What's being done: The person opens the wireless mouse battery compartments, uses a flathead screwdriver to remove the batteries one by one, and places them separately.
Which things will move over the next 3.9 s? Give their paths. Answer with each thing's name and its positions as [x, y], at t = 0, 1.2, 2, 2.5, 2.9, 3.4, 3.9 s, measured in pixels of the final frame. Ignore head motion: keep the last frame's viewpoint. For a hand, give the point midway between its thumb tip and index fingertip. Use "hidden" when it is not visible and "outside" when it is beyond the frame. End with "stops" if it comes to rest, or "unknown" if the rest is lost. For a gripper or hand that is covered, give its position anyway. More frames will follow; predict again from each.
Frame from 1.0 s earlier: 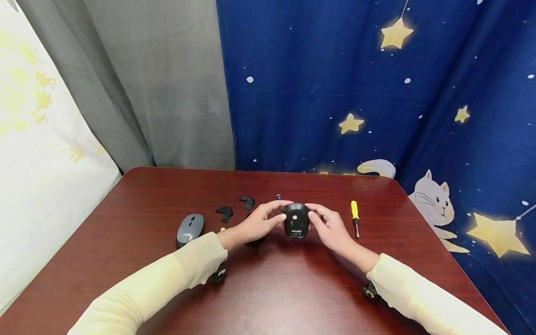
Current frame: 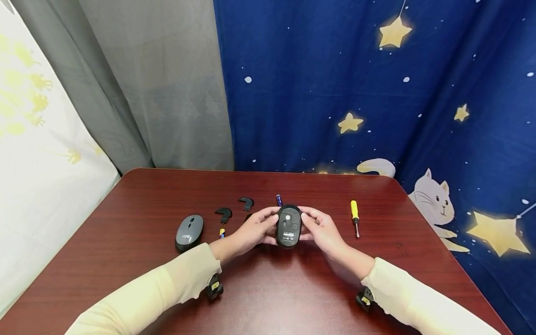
black wireless mouse: [288, 226] [286, 233] [284, 234] [284, 234] [284, 237] stops
black curved battery cover: [290, 211] [288, 217] [287, 218] [287, 217] [288, 217] [293, 206] [303, 197]
left hand: [277, 213] [279, 226] [277, 230] stops
right hand: [293, 213] [286, 220] [282, 223] [283, 221] [284, 218] [291, 208] [302, 196]

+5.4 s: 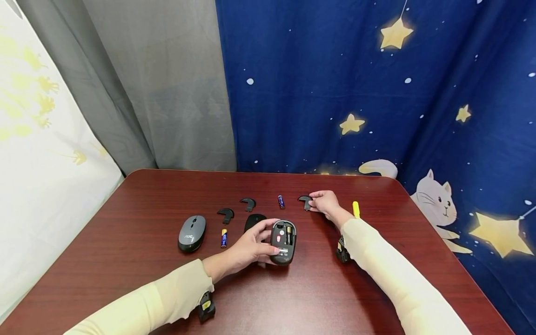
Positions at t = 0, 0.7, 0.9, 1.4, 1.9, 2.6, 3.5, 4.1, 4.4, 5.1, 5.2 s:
right hand: [305, 200] [305, 201] [305, 201] [305, 201] [309, 195] [340, 190] [355, 206] [349, 208] [351, 209] [352, 202] [350, 199]

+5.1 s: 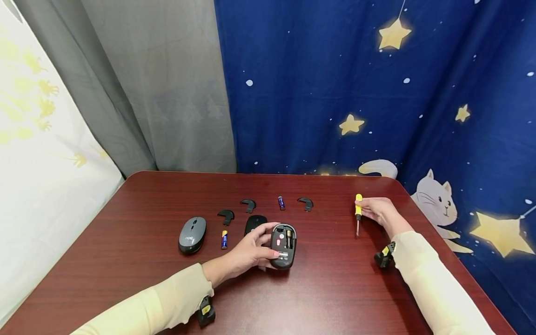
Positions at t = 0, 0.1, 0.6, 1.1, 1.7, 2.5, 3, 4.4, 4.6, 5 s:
yellow-handled flathead screwdriver: [358, 213] [356, 211] [342, 206] [331, 201] [313, 200] [302, 204] [301, 205] [295, 217] [297, 213] [302, 206]
right hand: [352, 202] [351, 200] [341, 193] [331, 185] [312, 182] [300, 187] [298, 190] [290, 200] [293, 196] [301, 187]

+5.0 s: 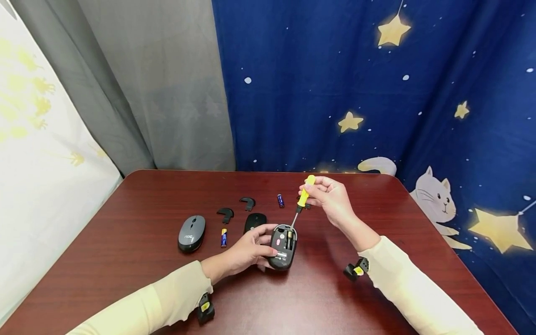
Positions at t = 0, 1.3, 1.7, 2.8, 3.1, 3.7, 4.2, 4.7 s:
yellow-handled flathead screwdriver: [301, 204] [290, 211] [294, 205] [300, 208] stops
right hand: [300, 185] [284, 203] [290, 190] [297, 188] stops

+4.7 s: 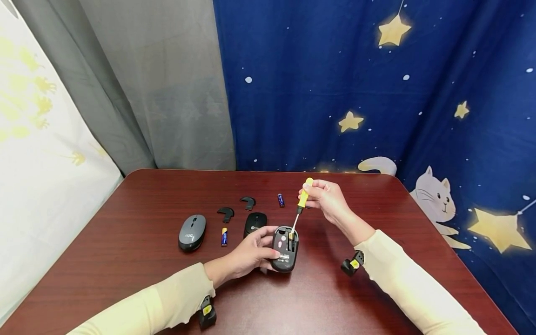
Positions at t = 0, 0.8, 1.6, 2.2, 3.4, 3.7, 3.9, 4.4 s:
yellow-handled flathead screwdriver: [301, 206] [301, 204] [299, 207] [300, 211] [299, 208] [304, 205] [308, 201] [322, 199]
right hand: [298, 187] [299, 186] [296, 189] [297, 193] [296, 190] [301, 187] [306, 184] [318, 181]

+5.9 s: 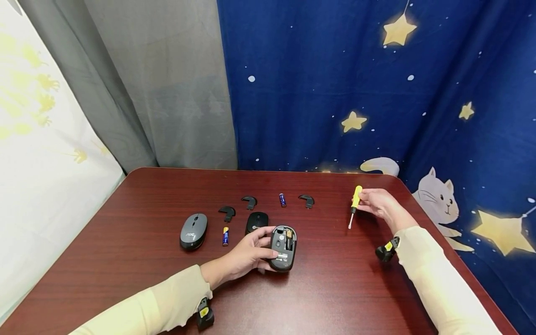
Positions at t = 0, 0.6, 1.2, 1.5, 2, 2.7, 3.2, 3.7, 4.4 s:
yellow-handled flathead screwdriver: [354, 206] [360, 205] [362, 208] [362, 208] [360, 209] [361, 210] [361, 210] [362, 211] [365, 216]

